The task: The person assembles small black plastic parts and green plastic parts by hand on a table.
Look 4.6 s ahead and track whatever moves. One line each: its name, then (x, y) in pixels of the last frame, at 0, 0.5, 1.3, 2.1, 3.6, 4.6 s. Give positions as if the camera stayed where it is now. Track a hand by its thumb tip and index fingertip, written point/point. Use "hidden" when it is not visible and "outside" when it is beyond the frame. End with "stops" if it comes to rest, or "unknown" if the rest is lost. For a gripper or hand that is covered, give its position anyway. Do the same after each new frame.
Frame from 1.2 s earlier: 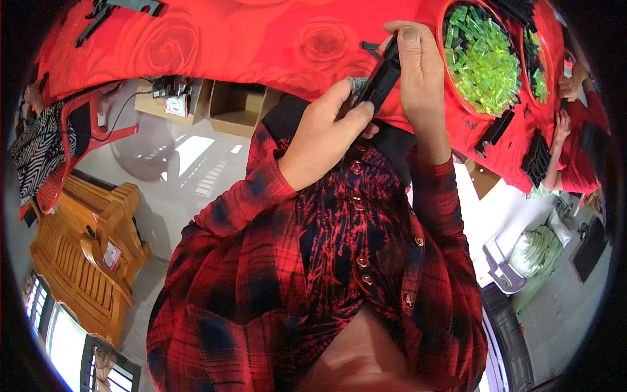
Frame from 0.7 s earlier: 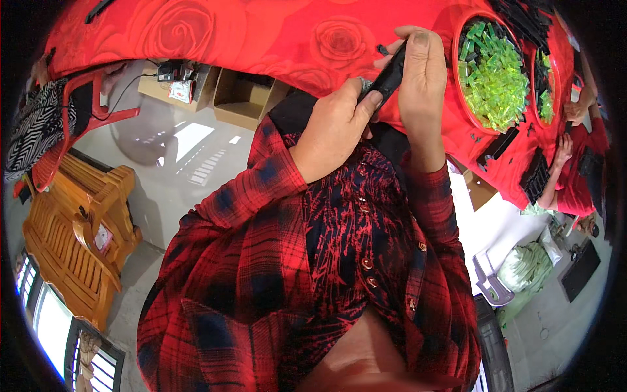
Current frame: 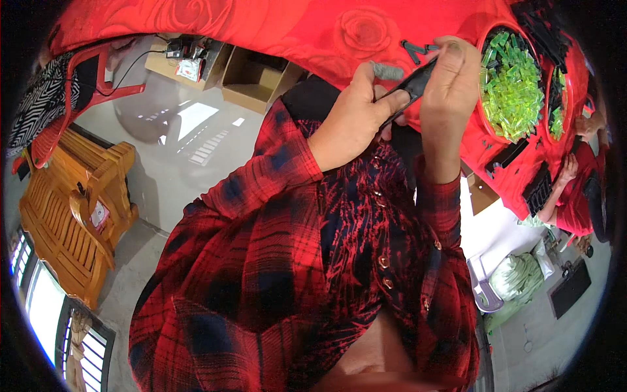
long black plastic channel part: (402, 96) (409, 107) (393, 76) (394, 82) (403, 94) (399, 105)
left hand: (403, 93)/(399, 87) (405, 106)/(417, 105) (403, 100)/(385, 48) (403, 114)/(387, 54) (392, 101)/(382, 102) (388, 109)/(387, 111)
right hand: (453, 46)/(440, 43) (456, 38)/(433, 36) (397, 80)/(397, 62) (398, 85)/(387, 73) (483, 70)/(441, 46) (451, 70)/(426, 65)

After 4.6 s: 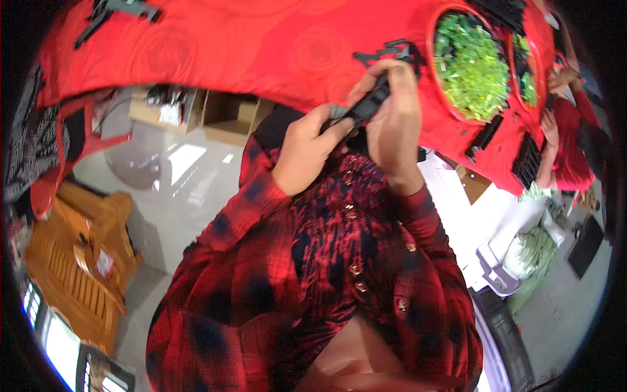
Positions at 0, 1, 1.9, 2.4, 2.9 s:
long black plastic channel part: (359, 114) (340, 71) (347, 75) (341, 67) (331, 41)
left hand: (350, 121)/(350, 123) (326, 85)/(326, 77) (350, 93)/(345, 69) (350, 82)/(345, 59) (334, 52)/(322, 35)
right hand: (398, 68)/(374, 70) (407, 62)/(402, 49) (355, 85)/(363, 77) (361, 74)/(366, 69) (567, 126)/(573, 103)

